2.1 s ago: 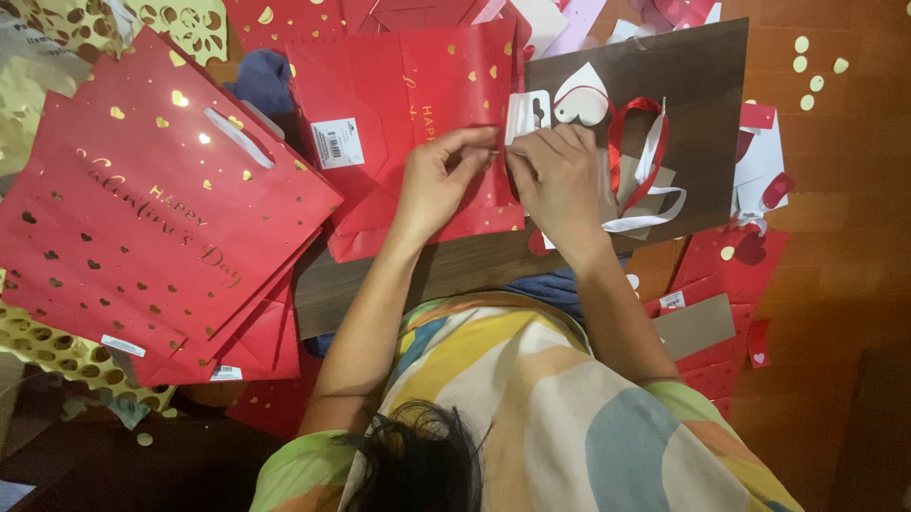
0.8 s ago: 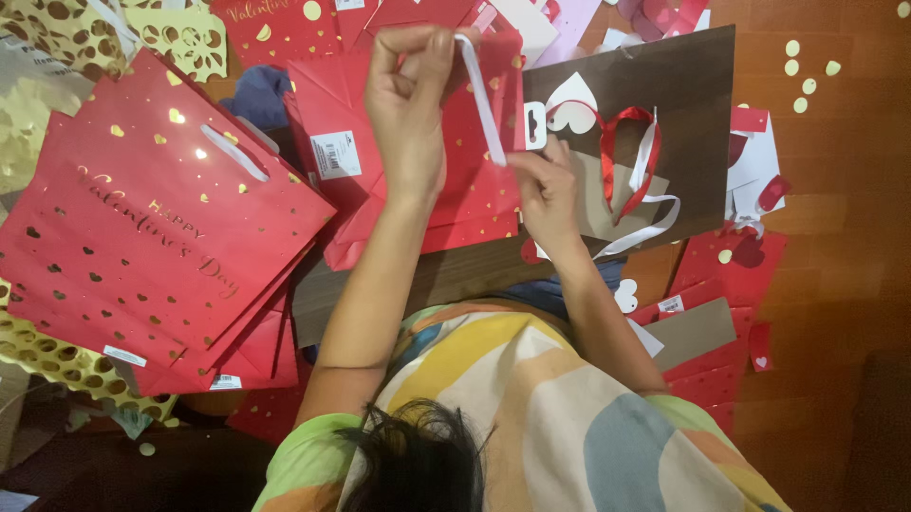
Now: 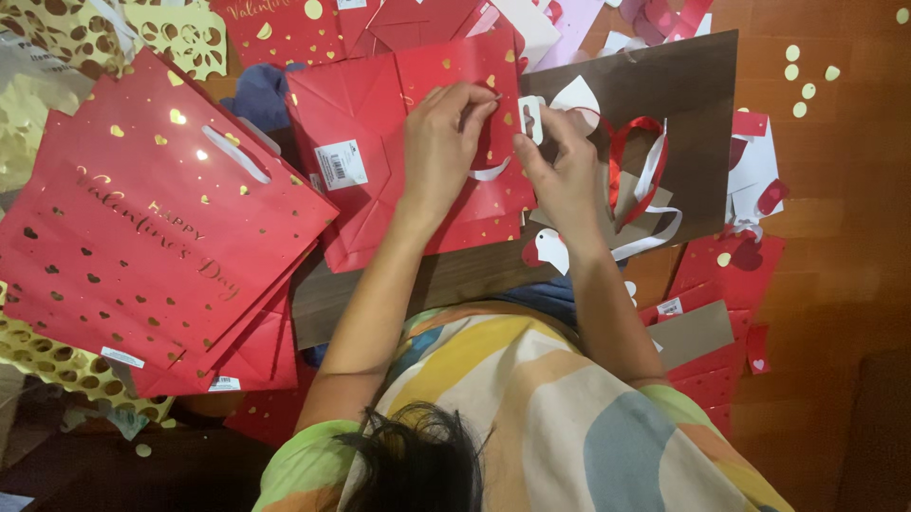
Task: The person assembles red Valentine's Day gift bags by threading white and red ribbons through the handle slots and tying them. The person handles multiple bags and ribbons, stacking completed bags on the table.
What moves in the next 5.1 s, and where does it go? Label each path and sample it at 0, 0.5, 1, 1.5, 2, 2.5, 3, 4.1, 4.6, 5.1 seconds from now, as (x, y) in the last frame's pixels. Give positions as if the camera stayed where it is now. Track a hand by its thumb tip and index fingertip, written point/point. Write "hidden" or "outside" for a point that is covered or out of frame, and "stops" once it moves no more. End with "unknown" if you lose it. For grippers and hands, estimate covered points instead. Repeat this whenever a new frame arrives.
red Valentine's gift bag: (396, 142) (397, 144) (408, 143) (414, 143) (410, 145) (423, 125) (433, 105) (441, 66) (417, 101) (416, 96)
white ribbon: (488, 172) (491, 170) (491, 143) (564, 94) (566, 101) (519, 127) (526, 117) hidden hidden hidden
left hand: (491, 103)/(485, 99) (496, 102)/(491, 97) (477, 83)/(486, 72) (492, 95)/(493, 79) (516, 154)/(498, 98) (515, 165)/(514, 96) (498, 172)/(513, 99) (539, 118)/(551, 87) (536, 139)/(533, 80) (532, 148)/(550, 94)
right hand: (516, 141)/(526, 107) (527, 110)/(517, 85) (542, 101)/(542, 94) (636, 87)/(629, 82) (626, 91)/(614, 82) (526, 182)/(529, 178) (590, 139)/(584, 119) (575, 130)/(582, 114) (540, 171)/(532, 160) (615, 127)/(641, 98)

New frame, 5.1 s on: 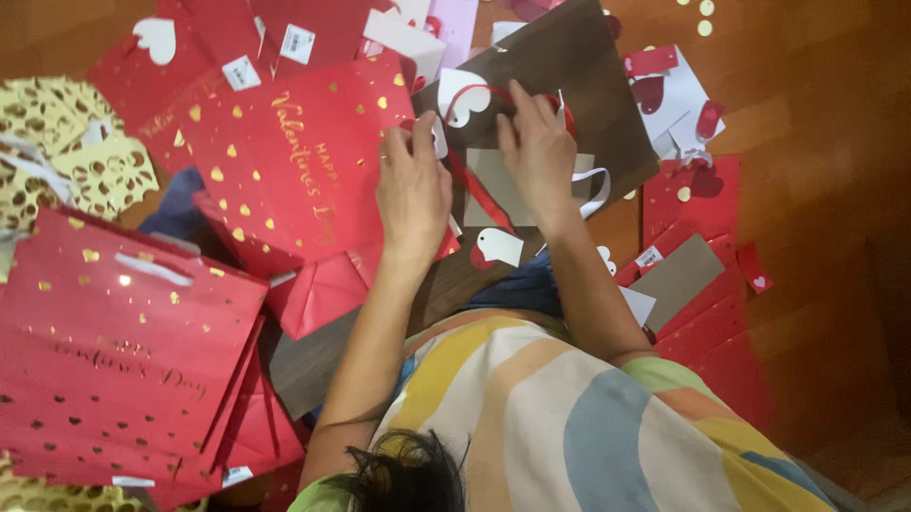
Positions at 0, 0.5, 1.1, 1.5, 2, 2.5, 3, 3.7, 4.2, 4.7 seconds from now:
red satin ribbon: (481, 192) (539, 201) (462, 175) (413, 194) (402, 172) (349, 216) hidden hidden (369, 204) (366, 194)
left hand: (432, 165)/(424, 112) (482, 148)/(470, 77) (451, 180)/(389, 100) (462, 194)/(366, 108) (446, 177)/(355, 117) (390, 170)/(376, 156) (377, 175)/(380, 164) (395, 179)/(386, 163) stops
right hand: (502, 118)/(513, 85) (511, 124)/(515, 105) (483, 126)/(489, 104) (472, 111)/(462, 104) (526, 79)/(522, 68) (430, 132)/(426, 126) (404, 165)/(404, 146) (414, 162)/(417, 136) (407, 168)/(418, 126) (429, 172)/(434, 126)

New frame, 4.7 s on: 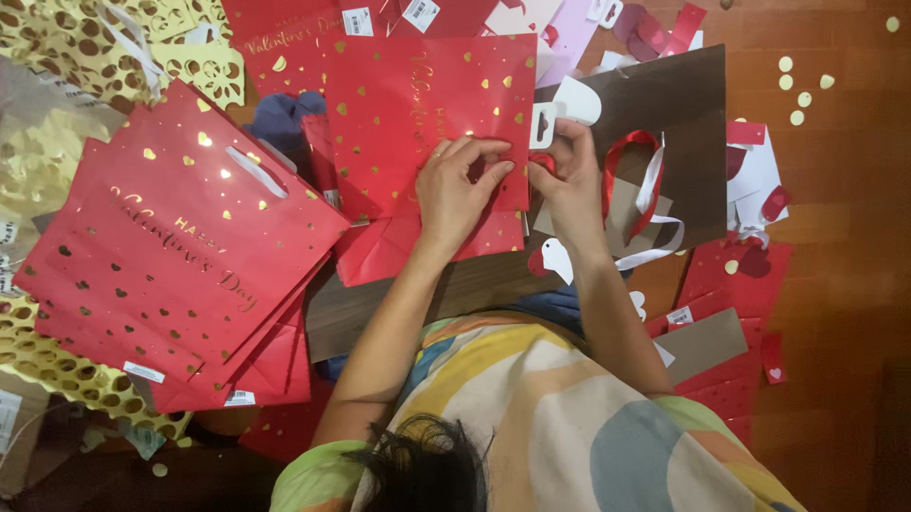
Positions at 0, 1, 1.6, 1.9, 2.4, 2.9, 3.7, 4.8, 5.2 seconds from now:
red Valentine's gift bag: (427, 125) (444, 129) (425, 133) (415, 137) (416, 155) (406, 162) (410, 153) (422, 126) (451, 128)
red satin ribbon: (542, 162) (494, 124) (510, 179) (515, 163) (501, 204) (483, 202) (547, 127) (529, 143) (521, 150)
left hand: (512, 166)/(505, 148) (456, 62)/(458, 65) (513, 113)/(510, 108) (504, 117)/(500, 113) (527, 142)/(518, 143) (499, 136)/(496, 136) (482, 121)/(493, 129) (505, 160)/(503, 128) (515, 203)/(519, 161)
right hand: (532, 168)/(552, 127) (536, 172)/(524, 168) (541, 164)/(552, 110) (538, 161)/(533, 116) (545, 129)/(532, 109) (517, 139)/(510, 115) (607, 127)/(584, 116) (517, 208)/(516, 206) (512, 193)/(503, 180)

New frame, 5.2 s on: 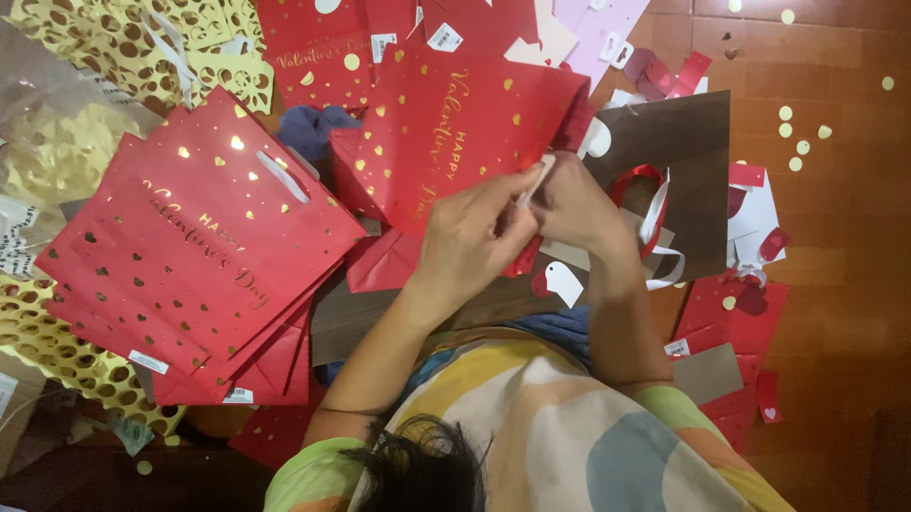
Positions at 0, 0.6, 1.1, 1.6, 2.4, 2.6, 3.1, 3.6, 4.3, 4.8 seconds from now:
red Valentine's gift bag: (463, 139) (451, 124) (545, 92) (310, 132) (204, 213) stops
red satin ribbon: (530, 164) hidden hidden hidden (284, 182) stops
red satin ribbon: (643, 172) (643, 172) (643, 172) (643, 172) (643, 172) (643, 172) (643, 172) (600, 162) (616, 150) (631, 133)
left hand: (528, 206)/(535, 166) (517, 186)/(519, 154) (541, 207)/(541, 165) (374, 271)/(360, 245) (453, 221)/(454, 185) (505, 204)/(510, 165) (600, 209)/(625, 175) (615, 186)/(609, 133) (590, 185)/(583, 142) (569, 194)/(564, 152)
right hand: (521, 202)/(512, 188) (578, 189)/(600, 114) (617, 161)/(657, 122) (424, 183)/(452, 98) (449, 203)/(438, 170) (512, 218)/(504, 193) (605, 210)/(620, 177) (627, 198)/(631, 165) (647, 175)/(650, 137) (584, 187)/(582, 166)

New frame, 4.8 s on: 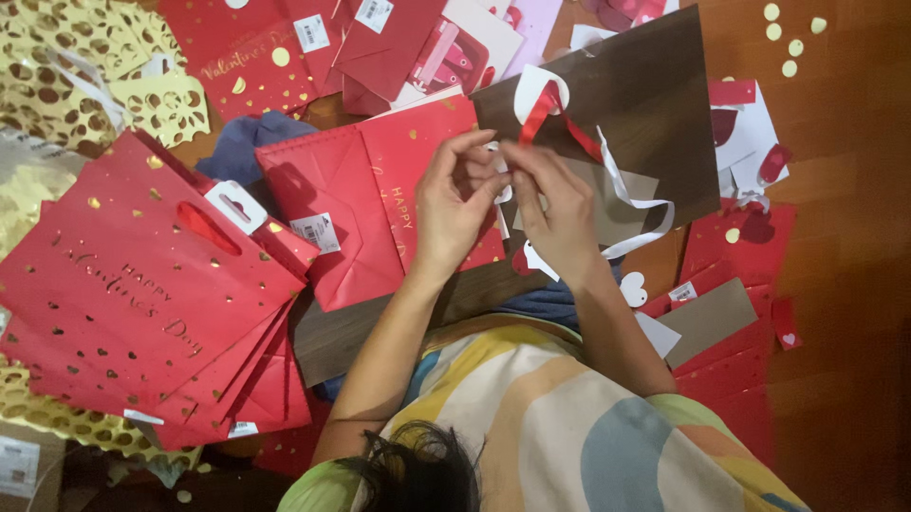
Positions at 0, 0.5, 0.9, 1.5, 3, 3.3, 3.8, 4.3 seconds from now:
red Valentine's gift bag: (377, 199) (382, 198) (379, 196) (388, 178) (378, 181) (382, 178) (367, 181) (376, 191)
red satin ribbon: (552, 102) (552, 94) (547, 95) (535, 114) (456, 181) (417, 171) (447, 195) (449, 216)
left hand: (505, 178)/(490, 134) (484, 196)/(461, 162) (481, 221)/(459, 168) (452, 188)/(453, 164) (429, 185)/(426, 184) (364, 156)/(362, 155) (399, 152)/(415, 143) (435, 139)/(420, 112)
right hand: (515, 170)/(507, 148) (514, 162)/(514, 156) (512, 157)/(513, 152) (489, 166)/(488, 154) (480, 189)/(474, 172) (477, 188)/(471, 173) (473, 164)/(475, 128) (469, 163)/(469, 133)

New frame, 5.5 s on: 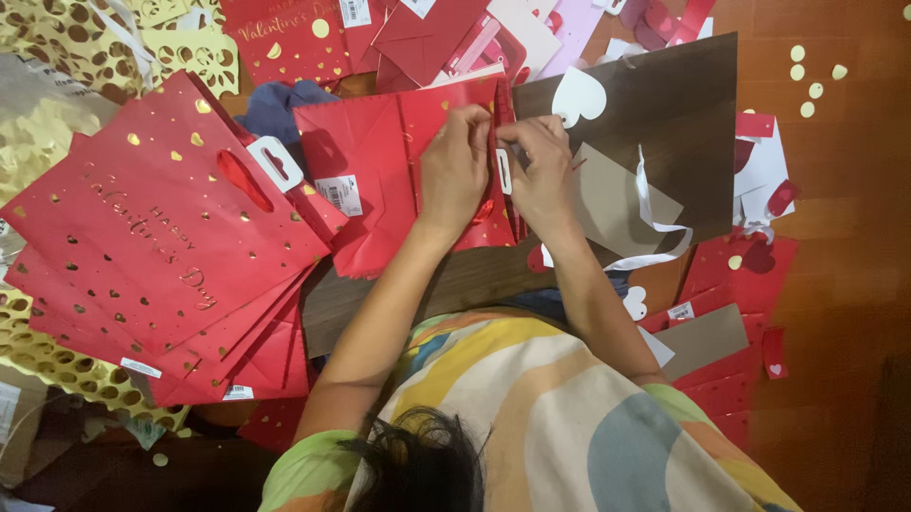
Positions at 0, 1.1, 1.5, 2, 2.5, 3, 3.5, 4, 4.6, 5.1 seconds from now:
red Valentine's gift bag: (406, 174) (407, 169) (410, 169) (404, 144) (425, 141) (430, 148) (443, 167) (514, 51) (412, 104) (412, 106)
red satin ribbon: (484, 210) (555, 125) (558, 128) (510, 192) (514, 129) hidden hidden hidden hidden hidden
left hand: (487, 121)/(479, 115) (503, 170)/(495, 129) (510, 188)/(496, 131) (489, 180)/(479, 97) (483, 201)/(491, 126) (468, 225)/(493, 173) (507, 268)/(529, 230) (515, 210)/(508, 206) (521, 150)/(494, 78) (539, 136)/(541, 56)
right hand: (499, 146)/(500, 138) (619, 110)/(605, 108) (632, 116)/(619, 112) (537, 225)/(521, 224) (510, 200)/(521, 198) (573, 148)/(572, 85) (511, 199)/(525, 155) (618, 132)/(664, 112) (527, 159)/(534, 114) (551, 158)/(558, 123)

